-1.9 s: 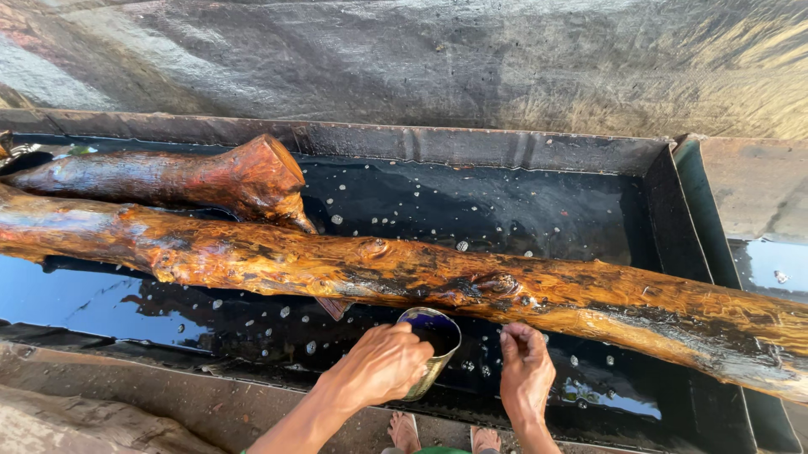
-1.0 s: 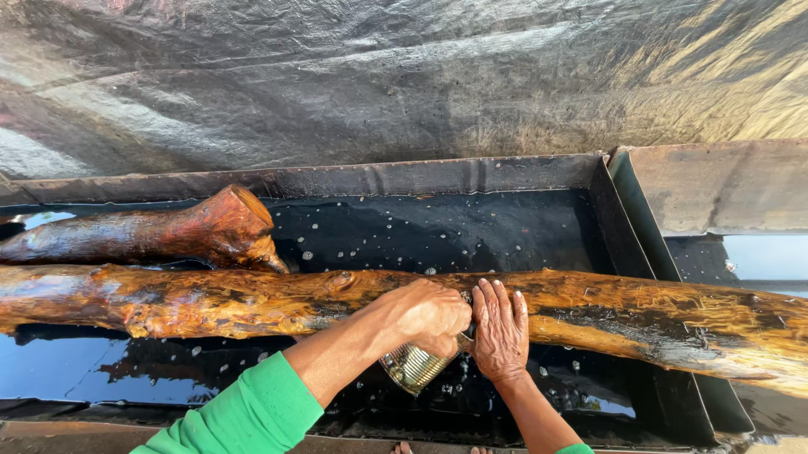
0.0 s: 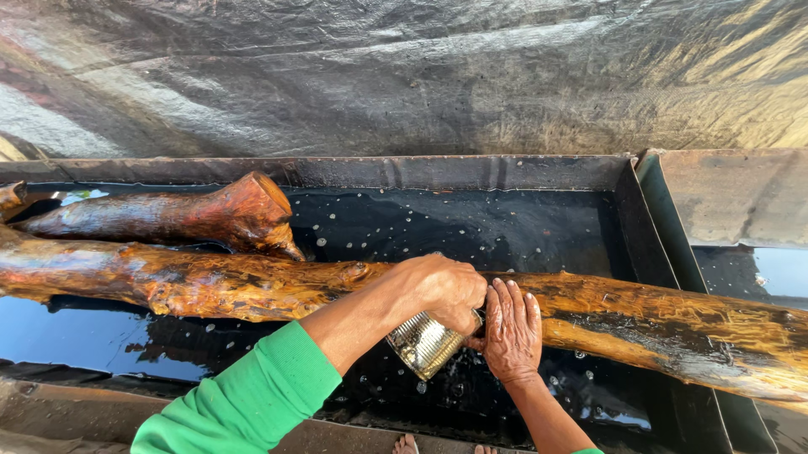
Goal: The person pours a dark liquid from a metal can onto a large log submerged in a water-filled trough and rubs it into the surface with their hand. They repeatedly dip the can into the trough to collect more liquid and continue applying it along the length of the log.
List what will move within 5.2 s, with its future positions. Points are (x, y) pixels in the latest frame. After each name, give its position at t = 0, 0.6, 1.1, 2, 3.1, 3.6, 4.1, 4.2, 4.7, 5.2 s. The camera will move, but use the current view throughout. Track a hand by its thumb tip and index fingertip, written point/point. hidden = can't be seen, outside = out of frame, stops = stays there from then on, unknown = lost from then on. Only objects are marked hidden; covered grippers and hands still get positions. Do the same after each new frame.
ribbed metal can: (431, 337) (435, 337) (418, 362) (435, 369) (434, 343) (413, 339) (424, 332) (419, 331) (362, 323) (328, 349)
left hand: (462, 326)/(454, 315) (461, 320)/(456, 310) (407, 387)/(400, 387) (426, 392)/(421, 391) (443, 329)/(437, 329) (430, 323)/(428, 323) (444, 317)/(438, 314) (434, 314)/(428, 313) (386, 307)/(379, 302) (343, 334)/(340, 332)
right hand: (464, 336)/(492, 286) (475, 339)/(495, 286) (485, 349)/(499, 278) (471, 345)/(494, 278) (481, 341)/(486, 277) (466, 343)/(486, 276) stops

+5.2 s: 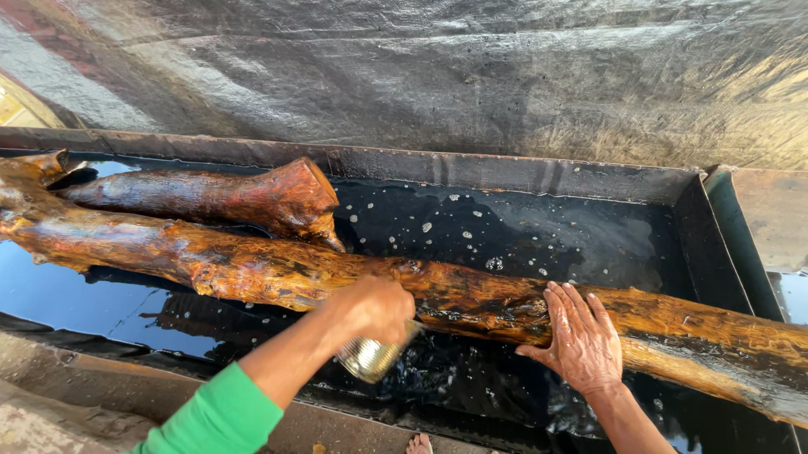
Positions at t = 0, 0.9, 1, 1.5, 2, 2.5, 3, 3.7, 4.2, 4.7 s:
ribbed metal can: (376, 347) (436, 372) (437, 372) (441, 370) (468, 375) (476, 345) (486, 336) stops
left hand: (393, 333)/(388, 329) (463, 403)/(463, 397) (462, 407)/(465, 398) (467, 401)/(467, 394) (448, 393)/(439, 396) (460, 354)/(453, 356) (475, 331)/(476, 331) (491, 320)/(490, 320) (481, 321)/(482, 324) (490, 323)/(493, 323)
right hand: (517, 351)/(547, 285) (529, 359)/(550, 291) (530, 359)/(551, 290) (528, 355)/(546, 289) (531, 359)/(548, 288) (528, 357)/(546, 286) (530, 350)/(545, 285) (513, 346)/(549, 285) stops

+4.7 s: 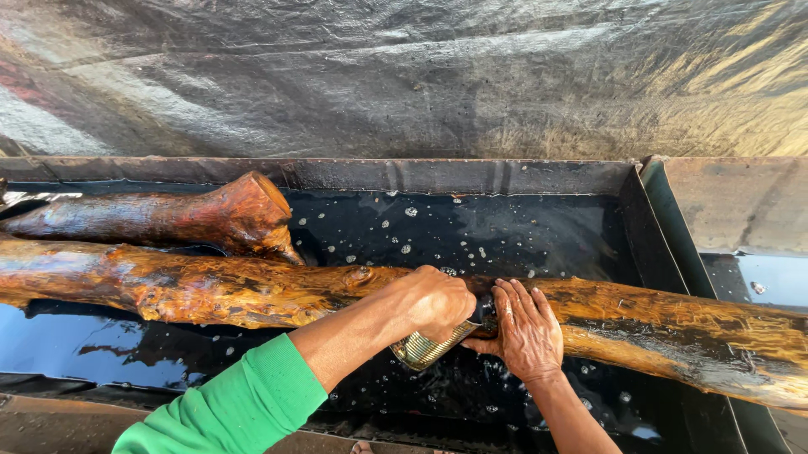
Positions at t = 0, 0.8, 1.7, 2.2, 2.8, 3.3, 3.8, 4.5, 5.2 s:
left hand: (439, 323)/(443, 323) (440, 337)/(444, 333) (437, 335)/(442, 331) (434, 329)/(433, 327) (437, 333)/(442, 332) (448, 337)/(451, 338) (439, 350)/(444, 351) (443, 351)/(445, 350) (447, 348)/(450, 351)
right hand: (465, 345)/(500, 287) (470, 352)/(510, 294) (472, 343)/(520, 298) (560, 360)/(529, 329) (552, 346)/(544, 310) (538, 340)/(536, 315) (539, 348)/(531, 321) (536, 347)/(525, 320) (535, 346)/(520, 317)

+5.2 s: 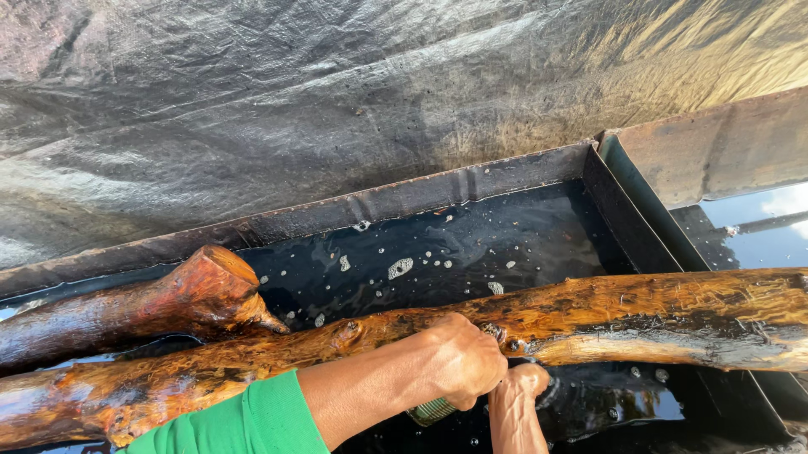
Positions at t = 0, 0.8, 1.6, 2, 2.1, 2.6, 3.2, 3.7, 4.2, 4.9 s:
ribbed metal can: (446, 390) (447, 393) (447, 389) (450, 388) (443, 390) (455, 387) (394, 428) (369, 430) (396, 424) (429, 397)
left hand: (453, 389)/(457, 390) (462, 391)/(466, 386) (465, 382)/(470, 376) (469, 381)/(475, 372) (460, 386)/(465, 379) (444, 384)/(446, 387) outside (399, 451)/(398, 440) (414, 446)/(410, 443) (416, 408)/(412, 406)

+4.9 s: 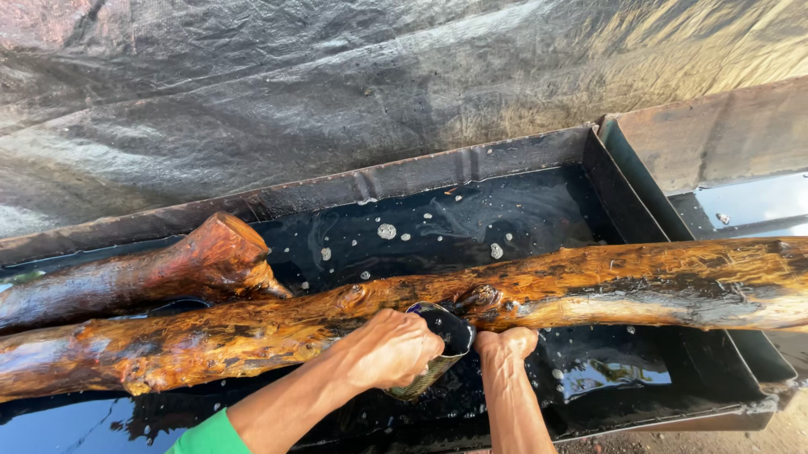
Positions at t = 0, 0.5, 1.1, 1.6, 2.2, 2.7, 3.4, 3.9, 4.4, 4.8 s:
ribbed metal can: (429, 353) (438, 347) (439, 344) (437, 343) (440, 345) (444, 343) (501, 347) (523, 336) (530, 339) (522, 341)
left hand: (416, 364)/(413, 361) (435, 349)/(433, 345) (444, 339)/(441, 338) (439, 338)/(446, 336) (446, 344)/(454, 338) (452, 340)/(457, 335) (510, 346)/(514, 346) (540, 337)/(548, 327) (546, 341)/(549, 333) (539, 341)/(542, 331)
right hand: (537, 309)/(518, 284) (539, 310)/(528, 293) (533, 310)/(521, 291) (531, 310)/(519, 288) (530, 309)/(519, 283) (528, 306)/(518, 278) (589, 306)/(572, 274) (597, 309)/(565, 272) (530, 281)/(539, 301) (571, 275)/(540, 268)

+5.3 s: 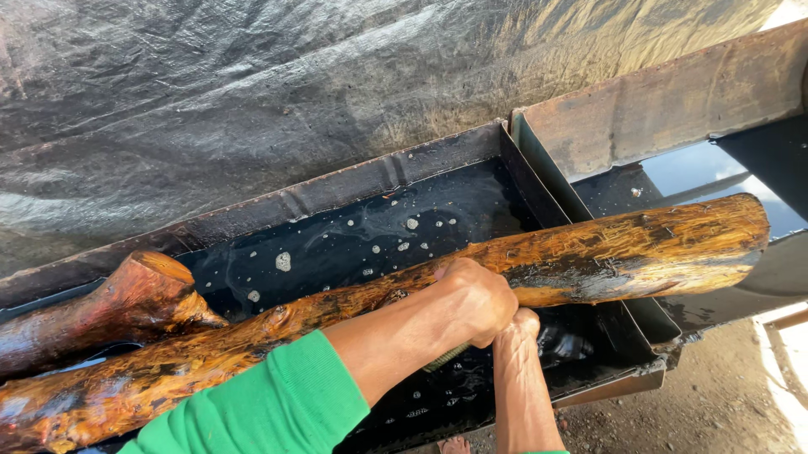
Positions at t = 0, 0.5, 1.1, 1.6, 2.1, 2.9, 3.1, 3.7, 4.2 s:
ribbed metal can: (457, 335) (391, 386) (362, 393) (419, 381) (492, 340) (523, 323) (527, 324) (521, 327) (515, 323)
left hand: (467, 334)/(474, 326) (383, 413)/(383, 413) (392, 409)/(392, 402) (411, 405)/(409, 405) (481, 365)/(472, 357) (513, 324)/(514, 323) (519, 323)/(520, 323) (520, 324)/(517, 324) (509, 322)/(511, 321)
right hand: (520, 276)/(498, 255) (531, 294)/(513, 275) (575, 312)/(534, 293) (603, 282)/(589, 257) (598, 284)/(584, 257) (602, 280)/(583, 253) (602, 272)/(581, 248) (605, 282)/(581, 258) (600, 281)/(582, 255)

